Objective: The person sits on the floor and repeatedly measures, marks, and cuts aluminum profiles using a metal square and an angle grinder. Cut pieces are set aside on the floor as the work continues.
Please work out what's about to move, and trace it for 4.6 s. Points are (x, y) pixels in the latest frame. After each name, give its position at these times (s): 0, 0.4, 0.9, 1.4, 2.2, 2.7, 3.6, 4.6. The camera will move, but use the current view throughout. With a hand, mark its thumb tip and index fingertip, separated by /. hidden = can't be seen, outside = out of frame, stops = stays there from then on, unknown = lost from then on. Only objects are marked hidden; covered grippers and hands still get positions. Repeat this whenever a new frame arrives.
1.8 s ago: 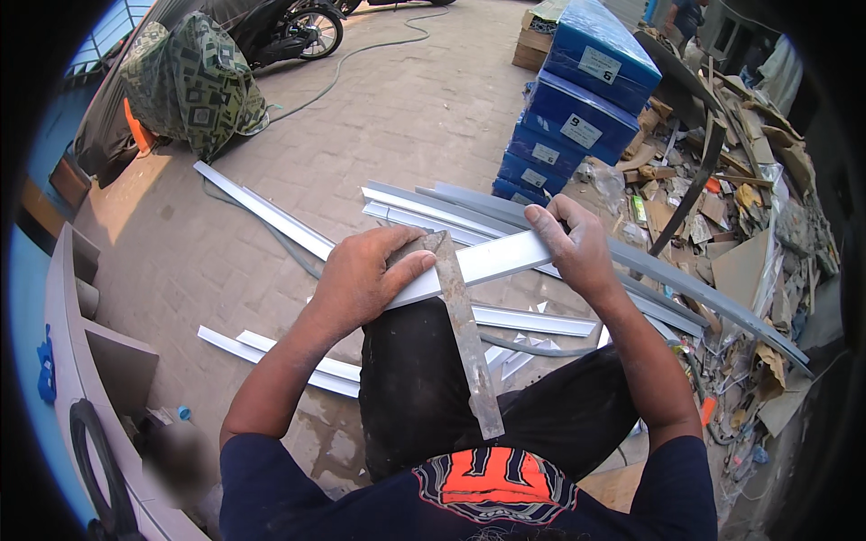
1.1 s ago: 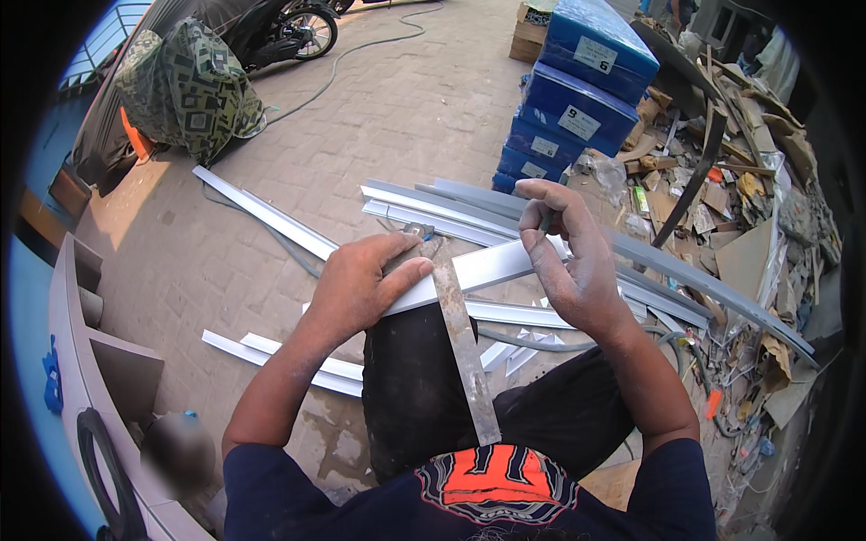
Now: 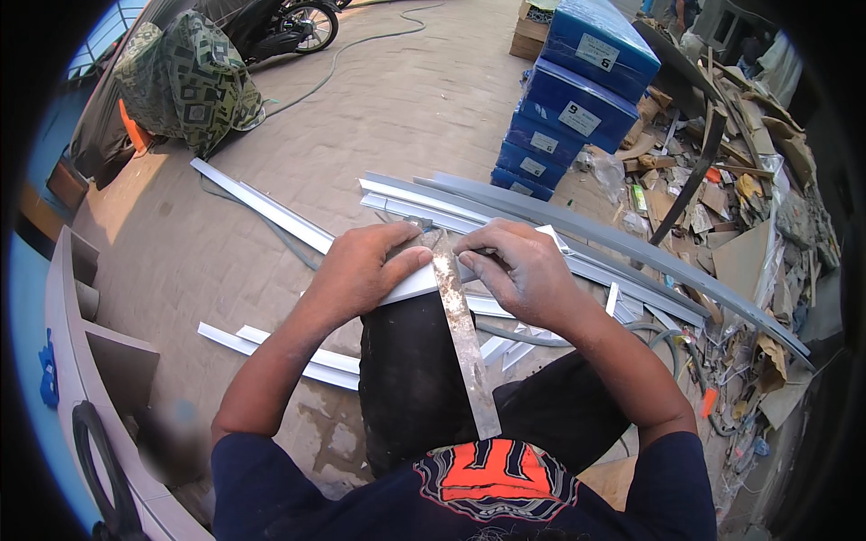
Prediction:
short aluminum profile: (422, 280) (427, 274) (423, 273) (434, 279) (430, 277) (423, 287) (420, 296) (412, 301)
metal try square: (463, 333) (459, 335) (453, 307) (469, 324) (466, 318) (457, 345) (463, 352) (338, 153)
dark green pencil: (476, 252) (545, 221) (535, 222) (535, 231) (548, 211) (549, 219) (481, 268) (503, 265)
left hand: (426, 254)/(412, 233) (422, 257)/(405, 235) (415, 236)/(396, 223) (444, 257)/(431, 233) (439, 256)/(425, 230) (426, 265)/(410, 243) (432, 267)/(416, 244) (229, 174)/(225, 147)
right hand: (470, 262)/(466, 253) (526, 254)/(532, 219) (528, 285)/(535, 252) (528, 290)/(531, 255) (524, 267)/(525, 225) (513, 298)/(520, 249) (491, 285)/(485, 270) (514, 306)/(513, 272)

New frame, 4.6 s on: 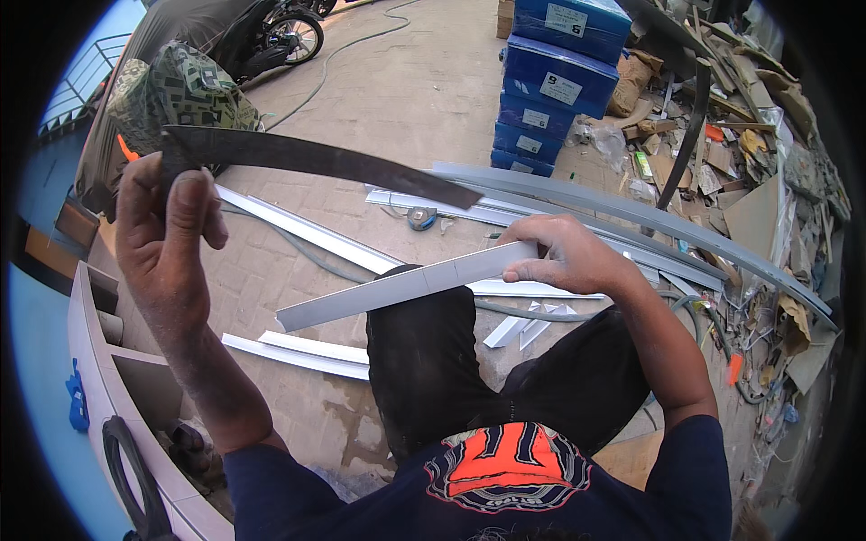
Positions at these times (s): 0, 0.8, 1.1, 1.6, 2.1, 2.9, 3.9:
short aluminum profile: (409, 284) (429, 282) (426, 282) (424, 283) (424, 284) (409, 273) (446, 272)
metal try square: (304, 153) (432, 268) (431, 267) (432, 266) (442, 273) (430, 272) (431, 258)
dark green pencil: (494, 239) (494, 236) (490, 238) (492, 237) (521, 243) (465, 256) (469, 257)
left hand: (214, 185)/(210, 164) (423, 283)/(424, 265) (419, 286)/(423, 270) (421, 284)/(428, 265) (415, 304)/(434, 276) (401, 318)/(428, 283) (400, 304)/(421, 269)
right hand: (508, 278)/(506, 246) (507, 276)/(501, 250) (503, 277)/(500, 251) (503, 276)/(501, 248) (512, 262)/(498, 234) (452, 266)/(453, 261) (467, 288)/(465, 258)

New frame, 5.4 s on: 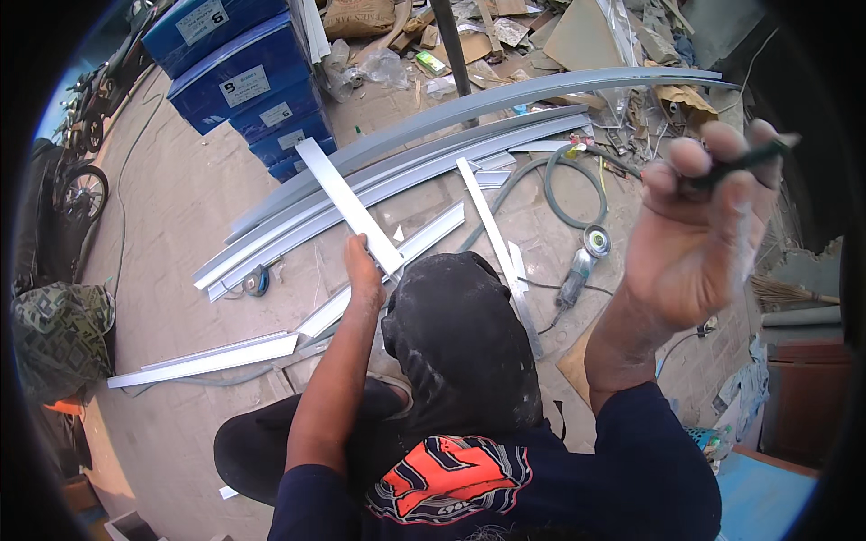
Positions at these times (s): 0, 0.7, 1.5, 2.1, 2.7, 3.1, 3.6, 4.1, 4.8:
short aluminum profile: (350, 207) (381, 231) (354, 252) (341, 259) (345, 255) (346, 261) (325, 259) (303, 276) (297, 253)
teal angle grinder: (580, 269) (580, 269) (563, 235) (399, 198) (386, 212) (380, 218) (371, 243) (344, 256) (320, 258)
left hand: (361, 233)/(368, 233) (390, 268)/(394, 273) (372, 281)/(361, 284) (442, 270)/(429, 258) (372, 292)/(347, 293) (373, 293)/(352, 301) (364, 297)/(352, 303) (352, 306)/(345, 310) (343, 288)/(341, 294)

